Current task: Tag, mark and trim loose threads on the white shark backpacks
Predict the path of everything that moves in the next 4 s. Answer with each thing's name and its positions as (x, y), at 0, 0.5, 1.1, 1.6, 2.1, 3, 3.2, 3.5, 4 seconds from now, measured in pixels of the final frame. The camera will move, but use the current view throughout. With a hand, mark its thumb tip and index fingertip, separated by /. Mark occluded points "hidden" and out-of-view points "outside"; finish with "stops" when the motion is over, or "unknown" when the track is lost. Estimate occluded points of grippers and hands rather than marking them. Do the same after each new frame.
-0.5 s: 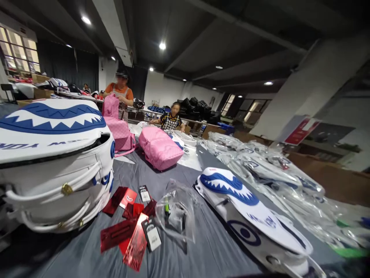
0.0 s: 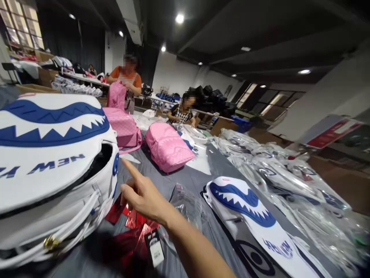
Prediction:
red and black hang tag set: (119, 247) (119, 247) outside outside outside outside outside (73, 270) outside
stack of white shark backpacks: (55, 178) (55, 178) (55, 178) (55, 178) (71, 177) (95, 175) stops
right hand: (122, 184)/(120, 156) (167, 255)/(164, 250) (136, 273)/(135, 255) (84, 266)/(83, 250) unknown

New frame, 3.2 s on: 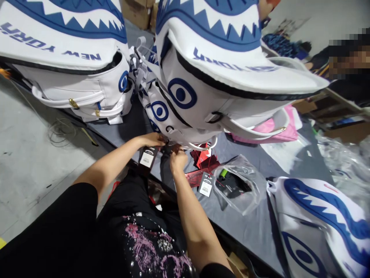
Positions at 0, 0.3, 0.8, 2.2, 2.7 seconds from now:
red and black hang tag set: (147, 158) (156, 152) (152, 159) stops
left hand: (164, 144)/(165, 146) (159, 139)/(159, 135) (161, 149)/(162, 150) stops
right hand: (174, 148)/(171, 146) (171, 149)/(170, 149) (169, 147)/(171, 148) (166, 144)/(167, 145) (166, 144)/(166, 145)

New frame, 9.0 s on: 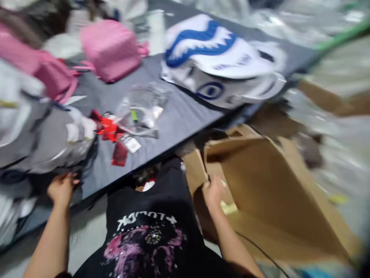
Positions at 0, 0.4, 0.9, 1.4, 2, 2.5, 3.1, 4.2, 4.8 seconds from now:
open cardboard box: (272, 197) (169, 194) stops
red and black hang tag set: hidden (63, 186) (70, 202) (70, 202) (70, 202) (70, 202) hidden hidden hidden
red and black hang tag set: hidden (103, 132) (101, 143) (67, 193) (53, 247) (59, 238) (51, 230) (50, 215) (55, 214)
right hand: (207, 181)/(207, 172) (115, 147)/(116, 145) (99, 140)/(104, 140) (72, 182)/(82, 178) (51, 199)/(41, 190) (51, 194)/(48, 187) (52, 194)/(60, 191) (31, 206)/(45, 199) (43, 201)/(50, 201)

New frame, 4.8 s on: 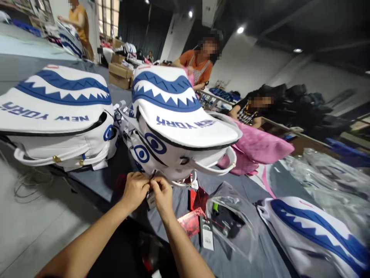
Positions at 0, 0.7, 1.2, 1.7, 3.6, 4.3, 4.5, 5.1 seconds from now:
red and black hang tag set: (150, 199) (153, 197) (149, 203) (141, 199) (149, 169) (148, 173) stops
left hand: (147, 182)/(149, 185) (147, 185)/(153, 185) (147, 187)/(152, 185) (147, 187)/(151, 187) (158, 169)/(156, 170) (155, 167)/(152, 167) (151, 167)/(150, 163) (188, 195)/(189, 188)
right hand: (153, 180)/(151, 183) (151, 182)/(151, 181) (150, 182)/(150, 182) (153, 183)/(151, 186) (159, 164)/(160, 167) (207, 177)/(206, 174) (223, 171)/(217, 171) (208, 181)/(208, 182)

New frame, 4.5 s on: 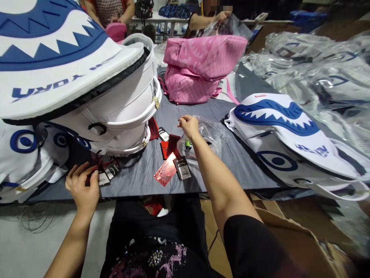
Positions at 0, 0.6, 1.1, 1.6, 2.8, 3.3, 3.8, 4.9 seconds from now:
shiny red and black hang tag set: (173, 168) (173, 168) (173, 168) (173, 168) (179, 151) (124, 202) (91, 220) (93, 203)
clear plastic bag of tags and tools: (205, 141) (205, 141) (215, 137) (216, 142) stops
left hand: (96, 172)/(95, 168) (151, 169)/(152, 161) (172, 159)/(170, 153) (168, 149)/(168, 144) (172, 154)/(176, 146) (121, 195)/(124, 194) (78, 189)/(86, 184) (79, 208)/(79, 172)
right hand: (181, 120)/(176, 122) (171, 138)/(170, 140) (206, 134)/(204, 134) (193, 149)/(192, 147) (189, 136)/(191, 138) (124, 209)/(130, 211) (101, 178)/(100, 162) (125, 163)/(124, 165)

